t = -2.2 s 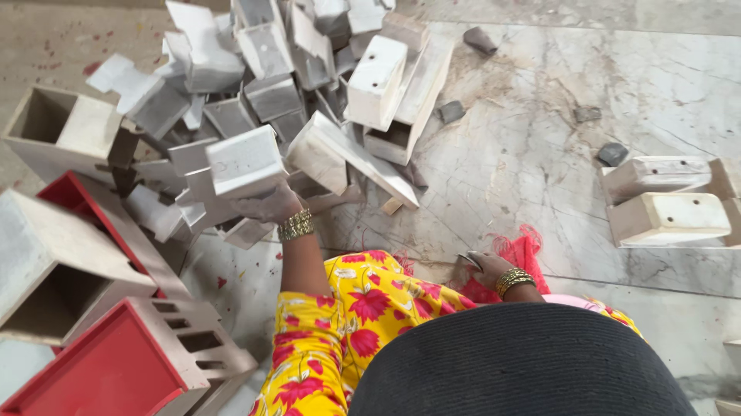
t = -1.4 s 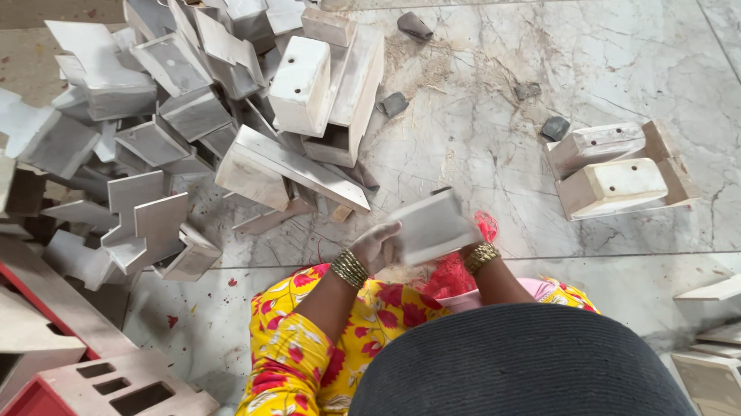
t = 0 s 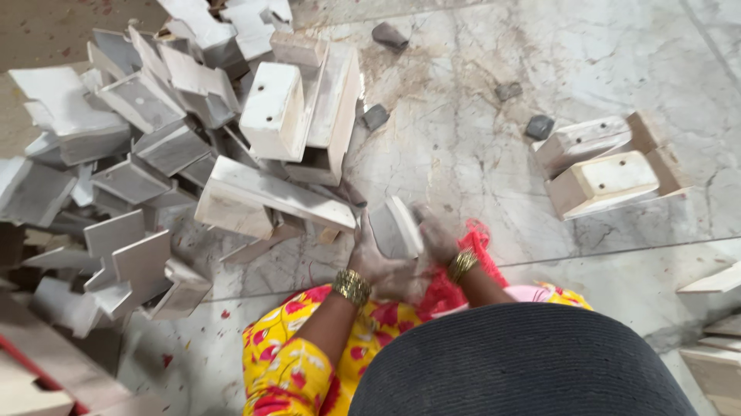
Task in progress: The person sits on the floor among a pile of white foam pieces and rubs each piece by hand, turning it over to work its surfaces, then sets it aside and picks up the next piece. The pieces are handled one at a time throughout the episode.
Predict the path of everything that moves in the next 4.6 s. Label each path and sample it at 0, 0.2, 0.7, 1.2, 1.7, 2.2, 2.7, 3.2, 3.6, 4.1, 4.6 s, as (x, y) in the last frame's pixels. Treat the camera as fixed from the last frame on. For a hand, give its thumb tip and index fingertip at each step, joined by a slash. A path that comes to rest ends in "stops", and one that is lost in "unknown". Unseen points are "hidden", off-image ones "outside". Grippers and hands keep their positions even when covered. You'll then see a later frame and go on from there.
white notched foam holder: (396, 229) (391, 228) (398, 235) (400, 239) (408, 252) (406, 256) (411, 235) (410, 236) (417, 232) (418, 232) (415, 248)
gray sandpaper piece: hidden hidden hidden hidden (416, 213) (416, 221) (419, 227) (421, 211) (394, 230) (391, 232) (428, 215)
left hand: (415, 266)/(358, 204) (404, 265)/(354, 206) (400, 271)/(361, 207) (406, 274)/(365, 208) (411, 290)/(397, 222) (408, 295)/(405, 229) (414, 289)/(386, 218) (408, 252)/(392, 212) (413, 263)/(395, 214) (413, 258)/(399, 216) (404, 246)/(384, 215)
right hand: (423, 222)/(413, 205) (417, 229)/(408, 209) (418, 227)/(425, 203) (422, 226)/(426, 213) (416, 227)/(418, 200) (409, 243)/(421, 205) (406, 252)/(431, 211) (404, 233)/(433, 195) (390, 258)/(400, 215) (382, 266)/(396, 222) (427, 230)/(430, 203)

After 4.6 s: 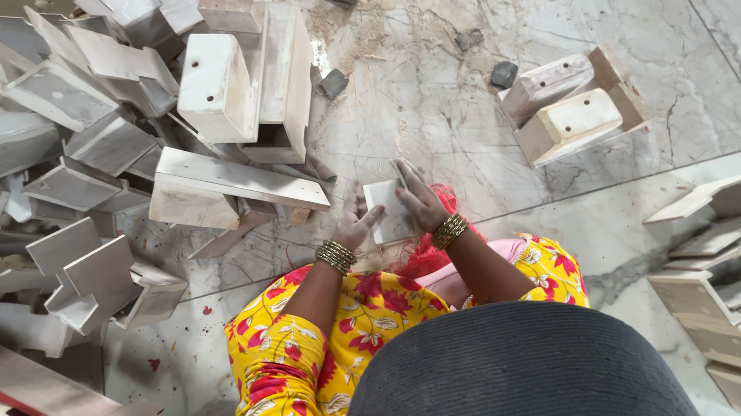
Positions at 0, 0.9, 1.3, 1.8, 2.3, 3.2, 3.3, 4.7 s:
white notched foam holder: (390, 210) (378, 216) (379, 215) (369, 199) (368, 201) (379, 187) (384, 189) (390, 199)
gray sandpaper piece: (399, 174) (385, 180) (420, 158) (409, 182) (405, 177) hidden hidden hidden
left hand: (379, 209)/(356, 181) (370, 200)/(340, 173) (365, 192)/(346, 185) (338, 189)/(350, 196) (333, 192)/(350, 204) (377, 224)/(333, 185) (385, 222)/(339, 184) (377, 228)/(342, 181)
right hand: (400, 190)/(400, 162) (396, 191)/(383, 173) (415, 181)/(419, 143) (390, 184)/(391, 167) (389, 185)/(378, 169) (420, 177)/(421, 150) (433, 179)/(438, 145) (377, 251)/(367, 212)

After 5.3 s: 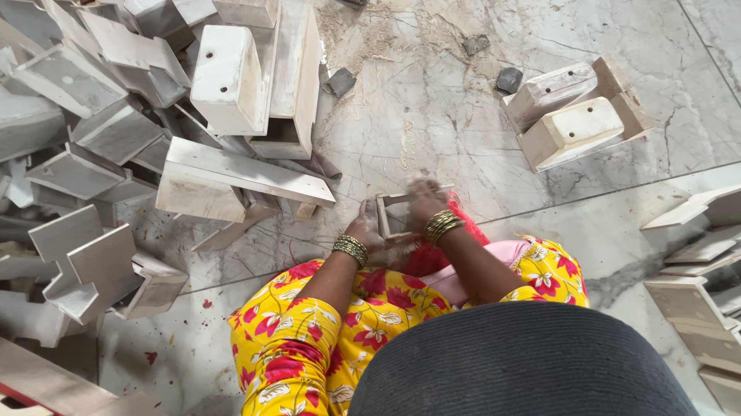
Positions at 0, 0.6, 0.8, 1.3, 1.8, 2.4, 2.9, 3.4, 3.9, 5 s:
white notched foam holder: (402, 215) (403, 213) (412, 210) (413, 206) (407, 200) (398, 191) (420, 183) (399, 186) (389, 193) (381, 200)
gray sandpaper piece: hidden hidden (370, 210) (372, 207) (373, 202) (435, 180) (415, 192) (394, 205) (374, 217) (390, 188)
left hand: (401, 244)/(397, 214) (401, 244)/(389, 206) (393, 227)/(378, 202) (383, 217)/(371, 190) (383, 218)/(360, 184) (388, 226)/(370, 191) (391, 221)/(372, 188) (398, 214)/(398, 191) (378, 230)/(373, 225) (378, 224)/(379, 215)
right hand: (409, 213)/(408, 184) (402, 211)/(391, 175) (389, 239)/(374, 208) (380, 228)/(372, 199) (383, 227)/(374, 197) (448, 183)/(438, 157) (412, 211)/(396, 208) (409, 221)/(396, 203) (394, 230)/(366, 207) (407, 213)/(395, 180)

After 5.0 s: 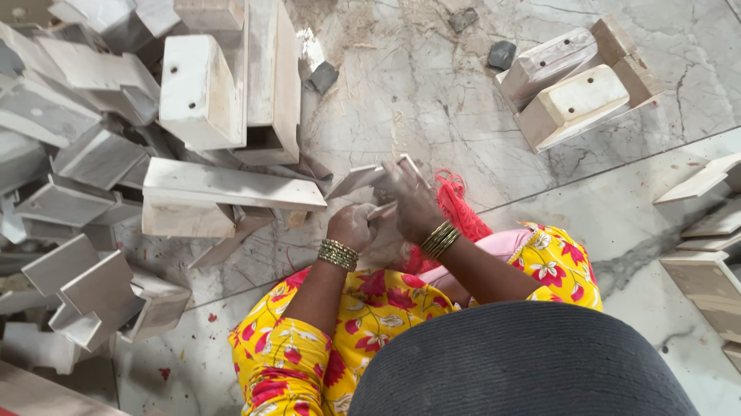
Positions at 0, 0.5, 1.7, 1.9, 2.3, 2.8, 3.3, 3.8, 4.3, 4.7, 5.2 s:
white notched foam holder: (376, 194) (385, 188) (388, 189) (387, 186) (394, 193) (390, 189) (392, 190) (393, 187) (376, 186) stops
gray sandpaper piece: (383, 181) hidden hidden hidden hidden (428, 161) (431, 161) (435, 161) (413, 199) (419, 202) (421, 180)
left hand: (375, 220)/(375, 209) (372, 216)/(367, 218) (381, 220)/(376, 214) (382, 214)/(376, 204) (388, 222)/(384, 213) (384, 218)/(381, 210) (388, 223)/(388, 211) (385, 217)/(380, 206) (384, 211)/(379, 192) (403, 234)/(394, 203) (394, 227)/(392, 203)
right hand: (403, 206)/(388, 172) (386, 222)/(370, 187) (429, 190)/(421, 160) (434, 199)/(423, 173) (436, 181)/(428, 169) (439, 178)/(426, 151) (436, 178)/(428, 168) (441, 181)/(430, 161) (418, 227)/(412, 200) (410, 222)/(415, 190) (422, 213)/(408, 184)

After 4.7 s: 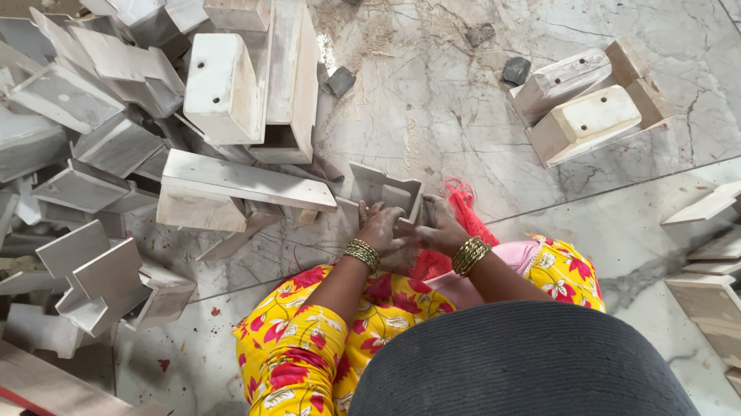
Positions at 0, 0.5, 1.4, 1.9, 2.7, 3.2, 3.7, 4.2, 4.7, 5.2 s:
gray sandpaper piece: (427, 210) (430, 190) (426, 192) (426, 193) (403, 230) (404, 228) (425, 203) (412, 195) (393, 193) (389, 199)
left hand: (409, 242)/(402, 210) (400, 235)/(399, 210) (398, 231)/(399, 214) (394, 234)/(394, 216) (405, 228)/(395, 216) (392, 235)/(392, 219) (416, 230)/(401, 213) (371, 189)/(381, 194) (341, 179)/(356, 179) (356, 179)/(354, 190)
right hand: (418, 230)/(424, 198) (429, 222)/(417, 192) (430, 212)/(419, 183) (431, 215)/(418, 186) (417, 258)/(398, 229) (412, 254)/(396, 225) (426, 215)/(425, 189) (421, 222)/(408, 187) (388, 231)/(385, 194) (398, 230)/(389, 196)

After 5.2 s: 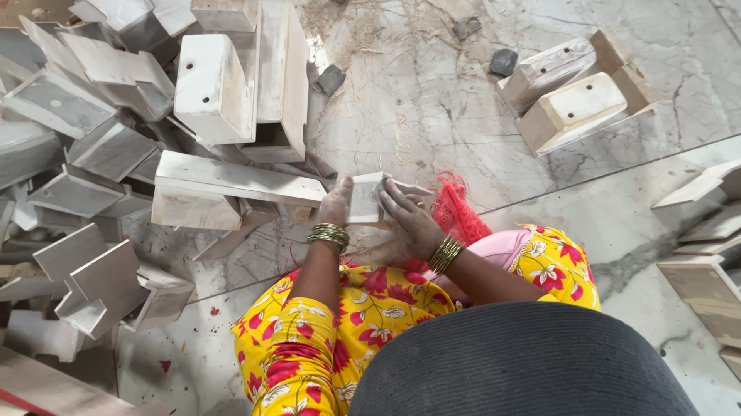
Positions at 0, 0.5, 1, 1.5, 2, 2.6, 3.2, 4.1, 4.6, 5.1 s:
gray sandpaper piece: (382, 192) (386, 181) (382, 194) (377, 223) (407, 199) (424, 180) (394, 196) (428, 192) (441, 165) (428, 175)
left hand: (349, 175)/(348, 186) (358, 182)/(355, 200) (348, 176)/(350, 191) (318, 175)/(336, 183) (324, 176)/(340, 183) (329, 174)/(337, 190) (321, 175)/(338, 193) (325, 174)/(337, 190) (332, 176)/(341, 189) (335, 179)/(343, 182)
right hand: (392, 223)/(381, 188) (396, 215)/(384, 188) (381, 236)/(379, 199) (388, 246)/(378, 225) (411, 233)/(404, 193) (427, 202)/(412, 175) (406, 228)/(393, 196) (431, 219)/(429, 178) (439, 192)/(439, 148) (428, 201)/(426, 163)

